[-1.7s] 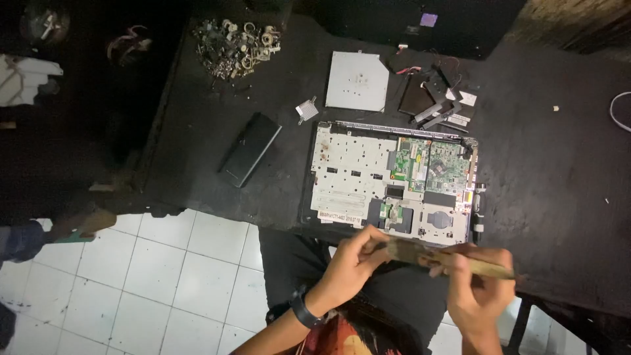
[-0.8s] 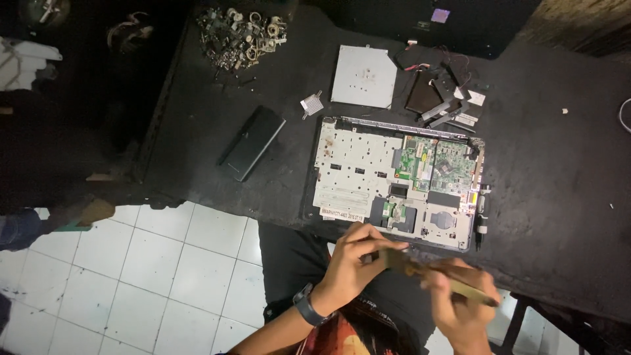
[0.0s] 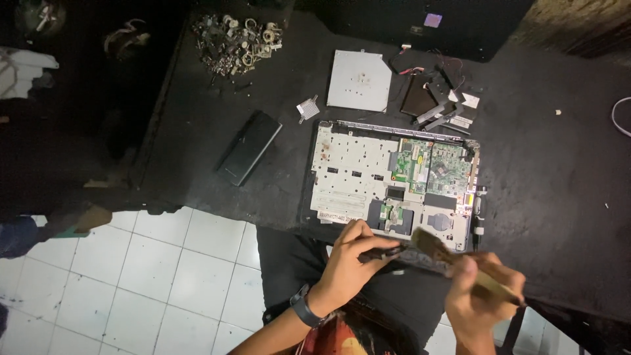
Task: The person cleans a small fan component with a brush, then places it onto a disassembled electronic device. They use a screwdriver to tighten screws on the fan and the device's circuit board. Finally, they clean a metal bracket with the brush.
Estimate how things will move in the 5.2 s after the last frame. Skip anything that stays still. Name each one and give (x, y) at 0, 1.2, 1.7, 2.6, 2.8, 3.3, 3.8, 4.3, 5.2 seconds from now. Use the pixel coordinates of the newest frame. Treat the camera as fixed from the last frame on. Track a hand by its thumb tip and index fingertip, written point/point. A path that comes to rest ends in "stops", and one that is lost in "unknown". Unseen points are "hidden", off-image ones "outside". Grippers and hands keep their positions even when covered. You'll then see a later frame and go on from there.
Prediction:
wooden-handled paintbrush: (463, 266) (438, 269) (430, 272) (488, 251) (452, 243) (450, 244) (454, 248) (408, 255) (404, 275)
small laptop cooling fan: (383, 253) (379, 243) (378, 249) (390, 241) (388, 237) (402, 219) (392, 233) (371, 236) (362, 238)
left hand: (391, 256)/(397, 240) (389, 249)/(395, 226) (386, 248)/(398, 230) (383, 242)/(393, 233) (376, 231)/(396, 219) (392, 226)/(409, 232) (377, 226)/(402, 218) (356, 197)/(405, 189) (346, 198)/(396, 188)
right hand: (469, 259)/(481, 267) (447, 263)/(438, 266) (436, 268)/(435, 276) (517, 243)/(513, 251) (471, 235)/(472, 241) (470, 236)/(470, 241) (472, 241)/(475, 245) (412, 254)/(418, 254) (404, 266)/(410, 279)

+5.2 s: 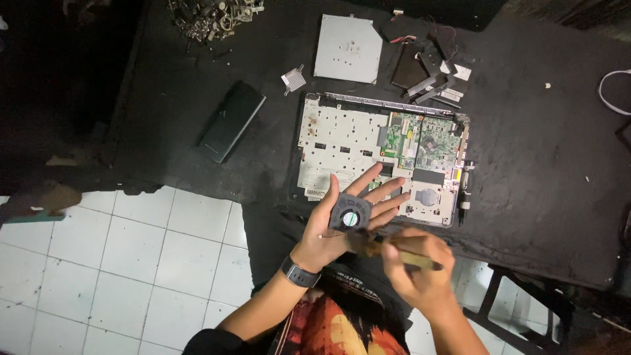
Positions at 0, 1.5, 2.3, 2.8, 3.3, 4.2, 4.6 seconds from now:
wooden-handled paintbrush: (392, 251) (438, 256) (404, 241) (411, 239) (419, 228) (512, 216) (494, 192)
small laptop cooling fan: (350, 216) (365, 226) (377, 213) (379, 209) (374, 210) (340, 209) (362, 202)
left hand: (333, 175)/(384, 165) (355, 203)/(380, 195) (351, 198)/(393, 202) (337, 188)/(393, 177) (335, 191)/(389, 180) (344, 213)/(346, 187) (353, 213)/(353, 193)
right hand: (392, 243)/(398, 255) (455, 253)/(466, 255) (405, 238)/(406, 243) (416, 228)/(413, 236) (429, 226)/(435, 234) (522, 196)/(547, 186) (506, 184)/(520, 172)

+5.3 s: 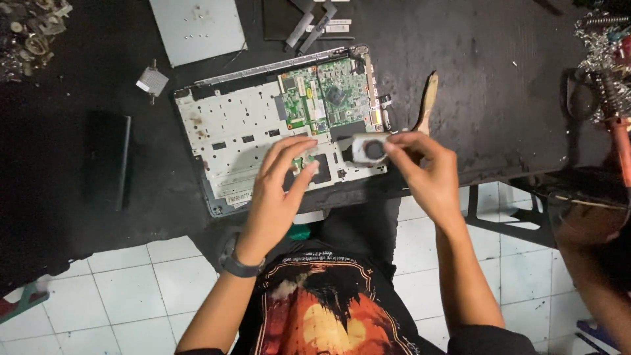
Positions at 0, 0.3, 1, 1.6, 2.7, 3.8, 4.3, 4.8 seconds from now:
small laptop cooling fan: (371, 149) (354, 156) (353, 152) (353, 154) (352, 152) (353, 148) stops
left hand: (315, 163)/(316, 142) (334, 158)/(337, 142) (339, 158)/(335, 139) (339, 158)/(335, 139) (338, 158)/(334, 141) (360, 154)/(357, 132) stops
right hand: (383, 146)/(388, 140) (365, 150)/(367, 142) (362, 149)/(376, 149) (363, 151)/(376, 150) (379, 134)/(377, 127) (374, 132)/(374, 128) (375, 131)/(373, 126) (374, 129)/(370, 122)

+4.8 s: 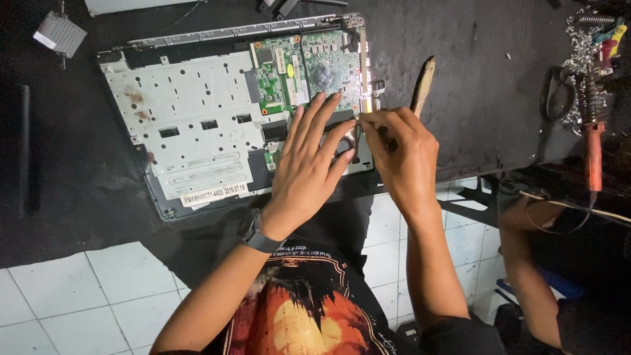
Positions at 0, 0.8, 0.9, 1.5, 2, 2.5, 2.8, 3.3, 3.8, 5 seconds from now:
small laptop cooling fan: (346, 141) (346, 142) (347, 142) (346, 143) (346, 144) (347, 143) (346, 143) (347, 143) (346, 144) (348, 169)
black and white screwdriver: (378, 99) (378, 99) (378, 99) (378, 99) (378, 99) (378, 99) (378, 99) (378, 99) (378, 99) (389, 119)
left hand: (354, 151)/(353, 124) (354, 152)/(353, 126) (354, 152)/(353, 126) (347, 154)/(350, 127) (349, 154)/(350, 127) (349, 153)/(350, 128) (348, 153)/(351, 126) (348, 153)/(350, 127) (350, 151)/(353, 123) (178, 271)/(138, 266)
right hand: (368, 125)/(365, 117) (365, 127)/(363, 120) (365, 126)/(363, 118) (364, 121)/(364, 121) (364, 123)/(364, 119) (367, 122)/(366, 119) (367, 122)/(365, 118) (366, 124)/(365, 119) (369, 123)/(368, 119) (396, 126)/(409, 104)

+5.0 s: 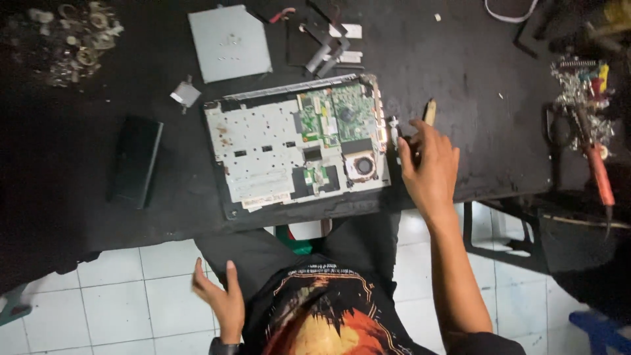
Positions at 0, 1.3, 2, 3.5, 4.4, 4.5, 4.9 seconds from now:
black and white screwdriver: (397, 140) (263, 24) (277, 40) (458, 276) (448, 243) (464, 229) (418, 179)
left hand: (230, 266)/(200, 260) (225, 263)/(204, 257) (231, 262)/(207, 256) (348, 259)/(348, 256) (372, 238)/(373, 228) (378, 233)/(375, 197) (364, 173)/(363, 156)
right hand: (401, 141)/(410, 125) (259, 25)/outside (273, 39)/(301, 6) (539, 279)/(440, 268) (401, 242)/(495, 252) (421, 225)/(513, 231) (401, 185)/(443, 170)

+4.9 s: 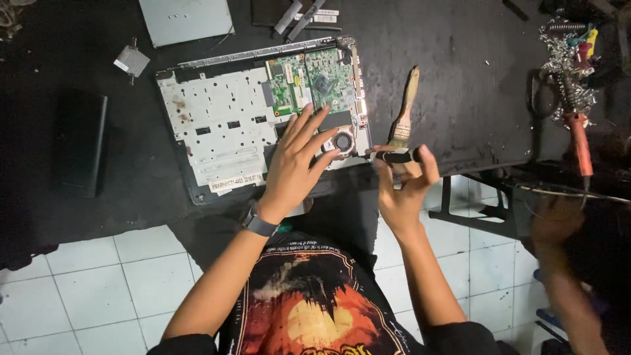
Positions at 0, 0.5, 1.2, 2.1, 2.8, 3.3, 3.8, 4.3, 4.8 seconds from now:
black and white screwdriver: (396, 156) (387, 154) (379, 146) (373, 159) (376, 155) stops
left hand: (339, 150)/(338, 131) (336, 148)/(335, 128) (335, 148)/(334, 128) (335, 148)/(334, 129) (334, 147)/(333, 128) (336, 146)/(334, 128) (337, 146)/(335, 127) (268, 115)/(267, 112) (172, 30)/(163, 9)
right hand: (379, 162)/(423, 145) (376, 159)/(410, 144) (357, 156)/(389, 132) (354, 161)/(382, 153) (361, 159)/(392, 145) (362, 160)/(392, 149) (369, 160)/(400, 146) (372, 161)/(399, 146) (374, 165)/(398, 153)

